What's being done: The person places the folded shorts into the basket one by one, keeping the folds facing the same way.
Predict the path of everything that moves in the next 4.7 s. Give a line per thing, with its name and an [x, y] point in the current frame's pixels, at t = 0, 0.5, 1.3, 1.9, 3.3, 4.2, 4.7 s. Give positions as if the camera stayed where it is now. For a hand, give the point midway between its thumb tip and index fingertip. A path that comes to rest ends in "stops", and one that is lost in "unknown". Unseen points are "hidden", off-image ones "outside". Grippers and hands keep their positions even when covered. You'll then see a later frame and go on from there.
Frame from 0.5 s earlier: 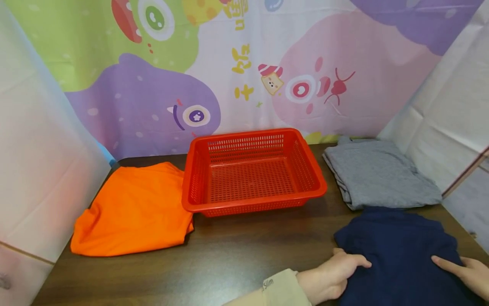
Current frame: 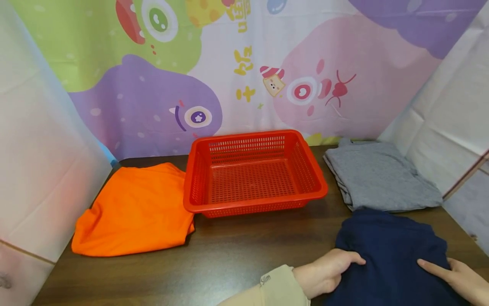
folded navy shorts: [390, 259] [385, 258] [376, 249] [372, 234] [355, 195] [321, 165] [299, 155]
left hand: [356, 256] [352, 249] [342, 239] [339, 229] [320, 191] [284, 160] [267, 150]

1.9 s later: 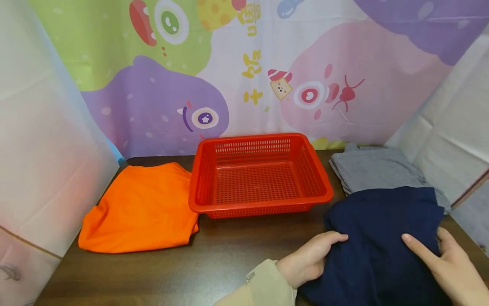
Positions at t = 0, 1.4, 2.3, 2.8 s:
folded navy shorts: [377, 241] [362, 200] [327, 169] [306, 159]
left hand: [345, 234] [326, 195] [290, 163] [274, 153]
right hand: [406, 224] [384, 176] [353, 149] [332, 137]

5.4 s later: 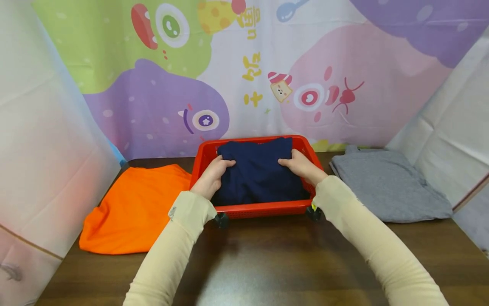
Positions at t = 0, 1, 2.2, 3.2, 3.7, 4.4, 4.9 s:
left hand: [227, 159] [222, 168] [226, 175] [237, 186] [243, 184] [266, 186] [285, 193]
right hand: [281, 154] [288, 163] [278, 169] [274, 191] [275, 184] [287, 179] [305, 181]

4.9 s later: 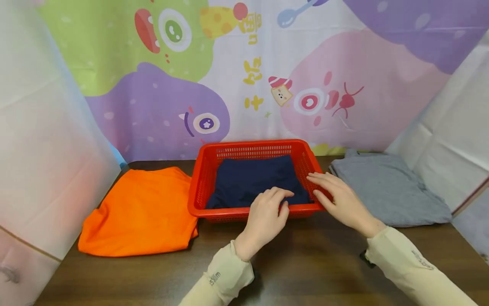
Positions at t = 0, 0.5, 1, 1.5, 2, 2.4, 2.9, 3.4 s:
left hand: [285, 196] [319, 224] [349, 244] [356, 231] [356, 221] [354, 219] [353, 213] [352, 215]
right hand: [305, 184] [342, 187] [374, 190] [396, 192] [410, 194] [416, 199] [422, 203] [419, 207]

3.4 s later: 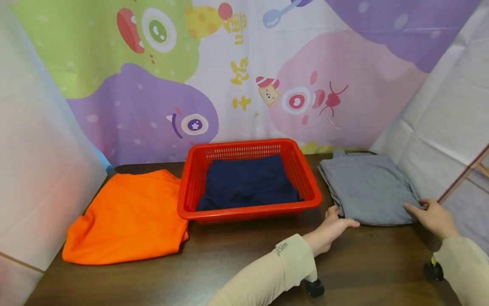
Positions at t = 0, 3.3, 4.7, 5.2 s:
folded gray shorts: [367, 189] [372, 238] [389, 240] [396, 232]
left hand: [341, 211] [333, 229] [343, 228] [347, 223]
right hand: [404, 201] [386, 218] unknown

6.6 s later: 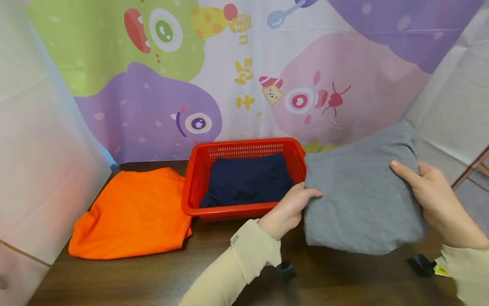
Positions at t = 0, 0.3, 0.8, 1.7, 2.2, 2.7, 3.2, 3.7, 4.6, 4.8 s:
folded gray shorts: [362, 192] [343, 190] [315, 184] [282, 176] [263, 166] [253, 164] [253, 170] [252, 174] stops
left hand: [319, 186] [303, 181] [279, 173] [250, 164] [231, 156] [220, 153] [221, 163] [219, 173] [215, 176] [215, 168]
right hand: [382, 168] [363, 166] [335, 161] [299, 155] [285, 150] [274, 146] [273, 157] [275, 165] [277, 173] [276, 166]

